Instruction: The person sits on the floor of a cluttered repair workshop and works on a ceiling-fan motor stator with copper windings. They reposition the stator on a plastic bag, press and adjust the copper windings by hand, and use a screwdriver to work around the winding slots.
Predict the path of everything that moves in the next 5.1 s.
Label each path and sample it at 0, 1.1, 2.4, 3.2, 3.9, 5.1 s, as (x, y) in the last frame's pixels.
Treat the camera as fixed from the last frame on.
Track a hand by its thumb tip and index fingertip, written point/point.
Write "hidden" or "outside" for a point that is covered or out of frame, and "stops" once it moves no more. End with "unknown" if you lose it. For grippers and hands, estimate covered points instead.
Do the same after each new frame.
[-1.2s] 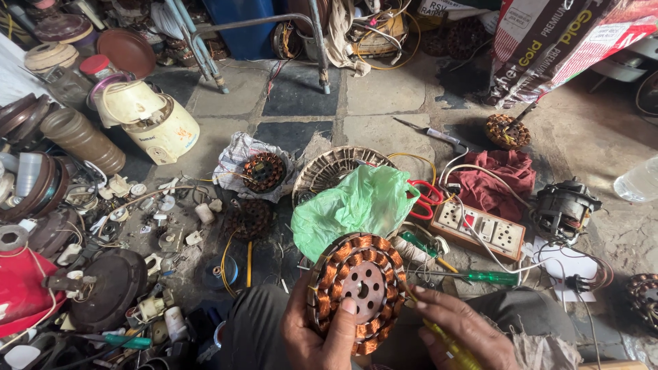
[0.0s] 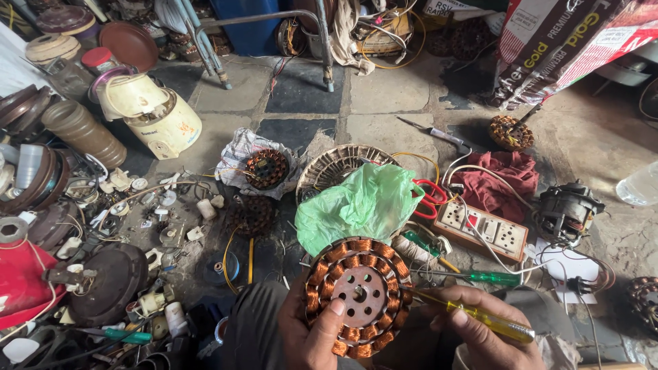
copper-wound fan stator with pink hub: (359, 295) (336, 305) (348, 309) (350, 308) (351, 304) (351, 310)
yellow-handled screwdriver: (475, 314) (406, 340) (418, 341) (419, 346) (425, 352) (453, 330)
left hand: (336, 299)/(334, 264) (304, 309)/(326, 298) (321, 311)/(322, 279) (323, 311)/(324, 275) (328, 310)/(323, 274) (330, 316)/(324, 278)
right hand: (458, 316)/(442, 298) (420, 367)/(413, 347) (427, 363)/(418, 339) (421, 362)/(424, 336) (422, 362)/(421, 334) (453, 335)/(431, 321)

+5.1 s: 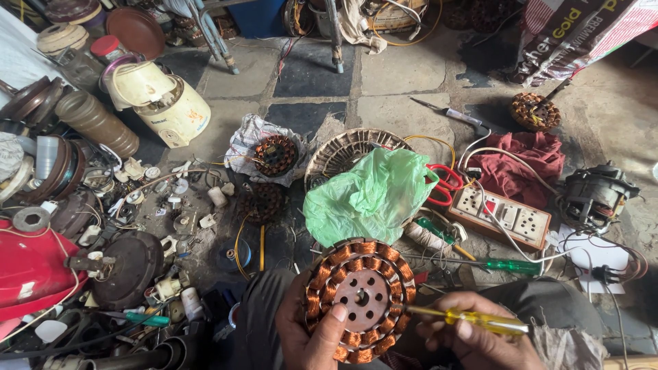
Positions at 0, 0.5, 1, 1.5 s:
yellow-handled screwdriver: (468, 319) (475, 317) (472, 313) (463, 301)
right hand: (468, 324)/(445, 308) (466, 329)/(452, 307) (465, 326)/(445, 308) (473, 304)/(444, 295)

